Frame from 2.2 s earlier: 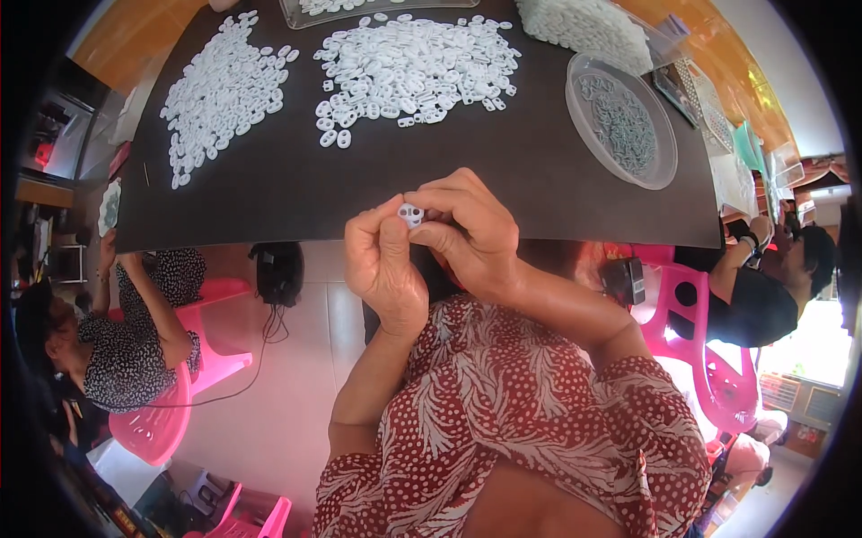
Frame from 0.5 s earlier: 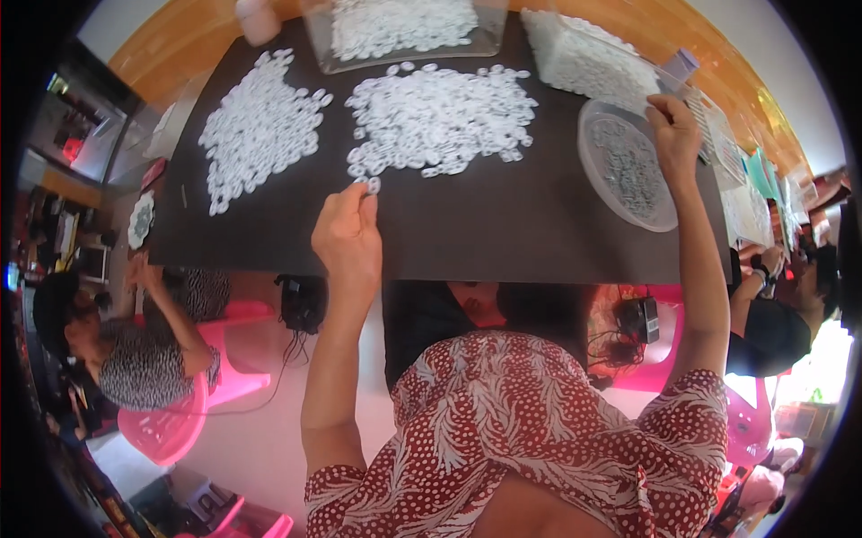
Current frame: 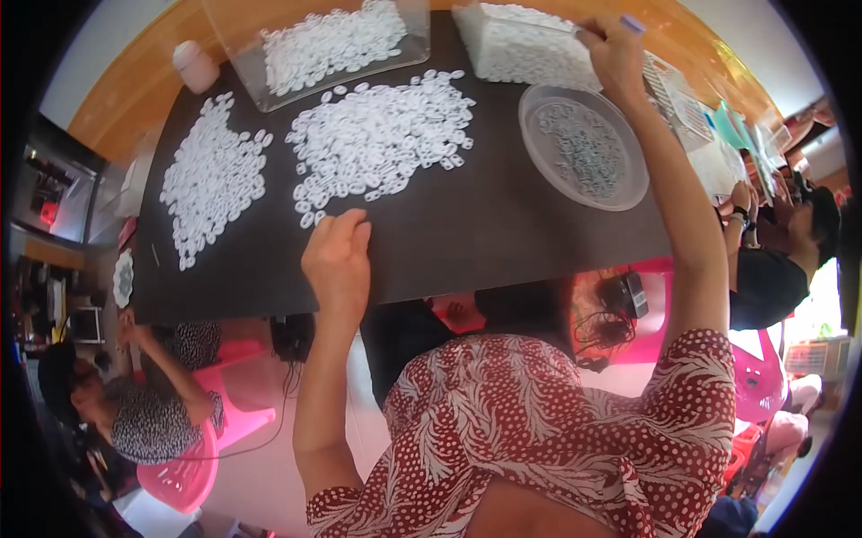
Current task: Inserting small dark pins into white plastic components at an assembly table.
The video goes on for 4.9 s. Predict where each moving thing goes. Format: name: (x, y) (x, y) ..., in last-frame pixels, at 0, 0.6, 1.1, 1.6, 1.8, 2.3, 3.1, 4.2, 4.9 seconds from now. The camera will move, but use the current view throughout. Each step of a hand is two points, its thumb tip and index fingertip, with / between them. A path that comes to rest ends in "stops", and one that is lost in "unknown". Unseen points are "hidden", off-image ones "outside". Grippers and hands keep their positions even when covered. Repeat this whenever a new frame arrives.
small white plastic insert: hidden hidden (372, 224) (374, 249) (372, 249) (368, 251) (362, 247) (382, 263) (384, 265)
small dark metal pin: hidden hidden hidden hidden hidden hidden (374, 237) (391, 260) (391, 263)
left hand: (364, 227)/(360, 214) (373, 207)/(368, 208) (363, 230)/(361, 226) (366, 242)/(370, 244) (364, 245)/(368, 243) (370, 254)/(368, 239) (355, 247)/(358, 242) (378, 260)/(383, 257) (380, 265)/(383, 260)
right hand: (579, 33)/(580, 25) (550, 6)/(545, 3) (562, 10)/(561, 6) (455, 82)/(449, 74) (415, 154)/(407, 150) (373, 182)/(368, 184) (384, 232)/(384, 231) (401, 255)/(400, 255) (402, 258)/(400, 258)

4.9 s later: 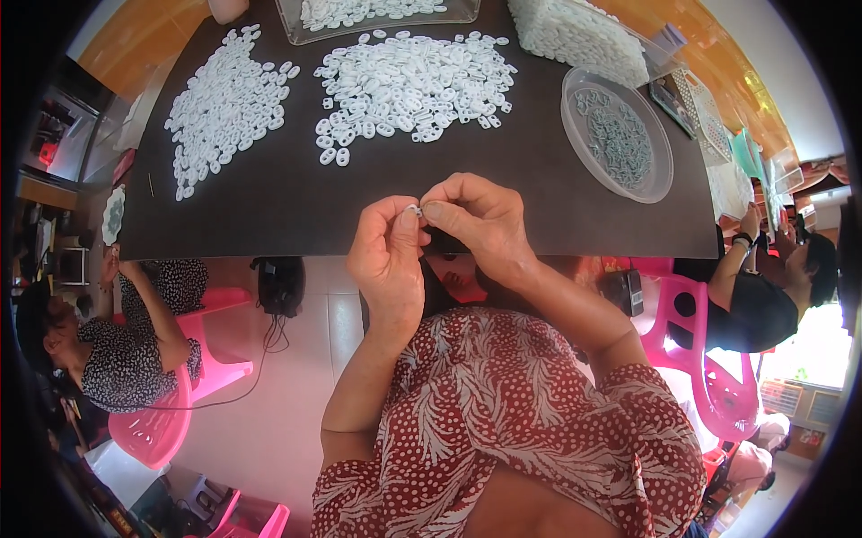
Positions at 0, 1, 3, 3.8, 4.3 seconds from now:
small dark metal pin: (420, 210) (416, 204) (415, 196) stops
left hand: (410, 209)/(413, 204) (408, 202)/(410, 196) (402, 200)/(404, 186) stops
right hand: (433, 206)/(430, 206) (431, 203)/(428, 201) (466, 133)/(462, 125) (435, 123)/(443, 120) (500, 169)/(505, 159)

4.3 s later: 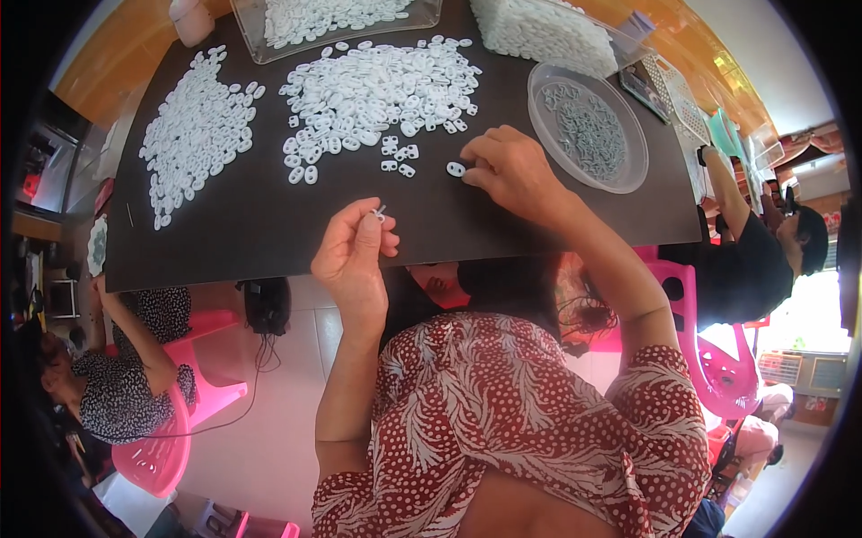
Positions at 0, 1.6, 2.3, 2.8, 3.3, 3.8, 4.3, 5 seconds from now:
small white plastic insert: (379, 215) (416, 217) (414, 218) (417, 226) (414, 227) (411, 227) (402, 228) (405, 235)
small dark metal pin: (382, 208) (422, 210) (416, 210) (419, 216) (416, 219) hidden hidden hidden
white oval two-hole plastic housing: (455, 169) (480, 189) (430, 209) (423, 202) (417, 206) (410, 214) (404, 220) (408, 226)
left hand: (372, 213)/(374, 199) (409, 214)/(415, 206) (404, 215)/(409, 208) (412, 223)/(407, 205) (410, 226)/(402, 206) (407, 227)/(398, 205) (401, 230)/(394, 206) (395, 233)/(394, 211)
right hand: (471, 174)/(475, 163) (488, 192)/(487, 184) (440, 207)/(436, 197) (437, 199)/(435, 193) (431, 202)/(429, 196) (425, 209)/(422, 203) (416, 228)/(415, 212) (417, 241)/(417, 220)

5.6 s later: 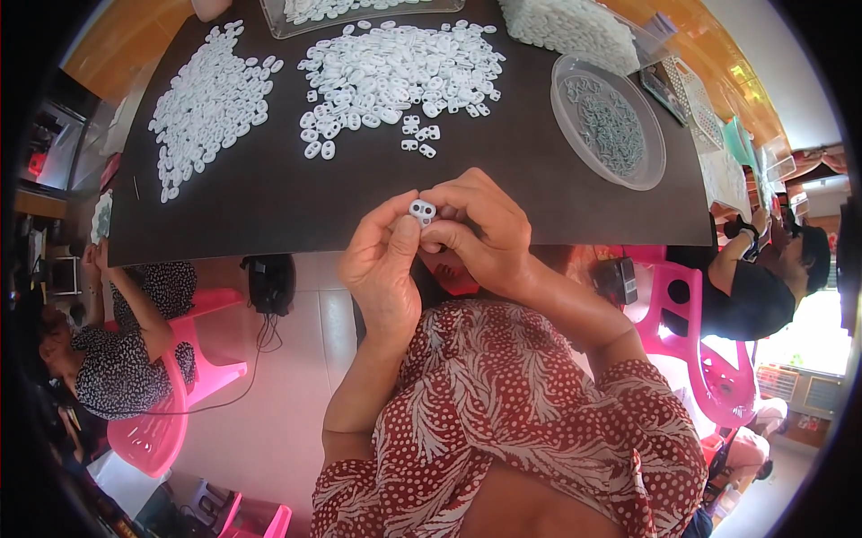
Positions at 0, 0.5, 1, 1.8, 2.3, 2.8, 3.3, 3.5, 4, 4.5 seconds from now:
white oval two-hole plastic housing: (423, 210) (421, 215) (417, 221) (421, 223) (517, 89) hidden hidden hidden hidden hidden
left hand: (410, 219)/(412, 195) (405, 226)/(409, 203) (401, 232)/(403, 211) (404, 227)/(409, 214) (386, 192)/(384, 169) (400, 151)/(408, 147) (396, 163)/(397, 154) (392, 182)/(396, 166) (387, 186)/(391, 173) (403, 183)/(401, 181)
right hand: (431, 226)/(432, 201) (427, 230)/(431, 202) (422, 238)/(427, 208) (422, 223)/(431, 204) (529, 99)/(530, 90) outside (584, 95)/(582, 91) (573, 101)/(573, 99) (566, 107)/(567, 106) (576, 107)/(580, 105)

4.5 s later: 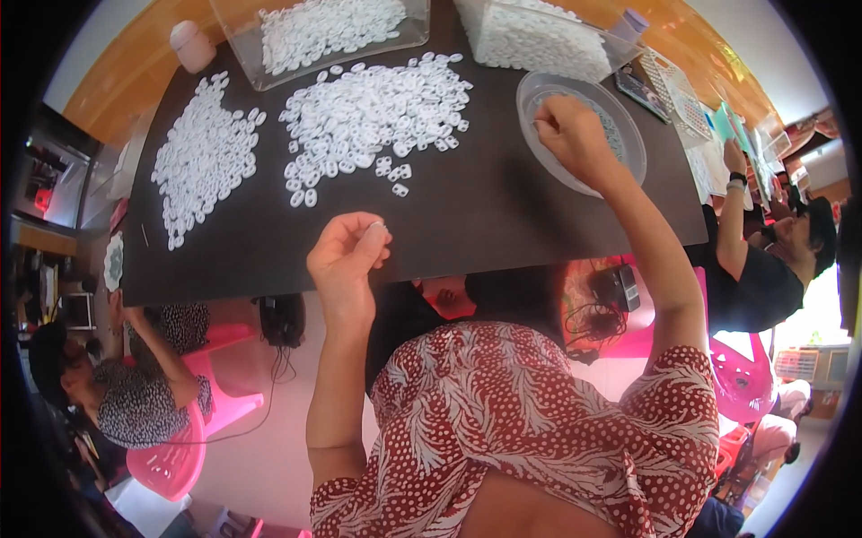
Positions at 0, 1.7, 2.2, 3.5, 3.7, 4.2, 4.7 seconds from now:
small white plastic insert: (379, 225) (393, 249) (381, 247) (382, 244) (379, 245) (369, 240) (373, 239)
small dark metal pin: hidden (397, 246) (386, 243) hidden hidden (376, 235) (380, 235)
left hand: (377, 223)/(376, 222) (390, 252)/(388, 246) (382, 250)/(380, 243) (378, 247)/(380, 239) (379, 249)/(378, 241) (362, 243)/(362, 232) (366, 242)/(364, 232)
right hand: (542, 125)/(545, 122) (402, 250)/(402, 239) (393, 246)/(392, 234) (394, 240)/(396, 239) (391, 241)/(393, 241) (380, 161)/(365, 149) (386, 149)/(379, 150)

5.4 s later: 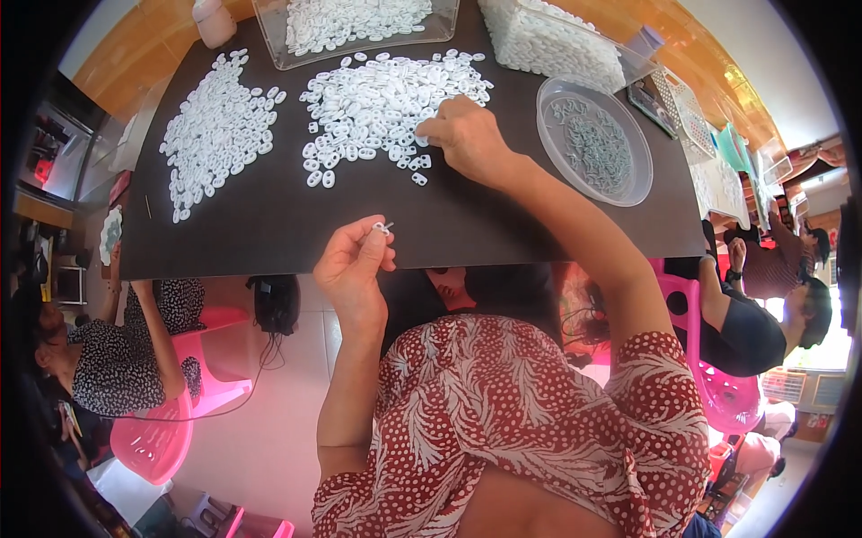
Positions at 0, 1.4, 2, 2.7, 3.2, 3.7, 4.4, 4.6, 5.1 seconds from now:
small white plastic insert: (382, 229) (420, 184) (419, 186) (421, 189) (426, 194) (423, 198) (418, 205) (419, 208) (423, 215)
small dark metal pin: (391, 225) hidden hidden hidden hidden hidden (423, 200) (423, 202) (426, 208)
white oval two-hole plastic housing: (422, 139) (428, 182) (428, 181) (435, 185) (439, 190) (436, 191) (435, 197) (442, 192) (442, 197)
left hand: (377, 227)/(377, 219) (411, 179)/(415, 176) (409, 178)/(416, 178) (409, 183)/(421, 182) (417, 190)/(426, 188) (408, 191)/(420, 190) (405, 200)/(415, 197) (407, 202)/(415, 199) (414, 210)/(415, 205)
right hand: (437, 134)/(428, 131) (438, 182)/(433, 168) (455, 163)/(450, 146) (445, 177)/(441, 173) (446, 184)/(440, 181) (447, 189)/(437, 183) (447, 200)/(438, 190) (453, 190)/(443, 188) (449, 196)/(437, 191)

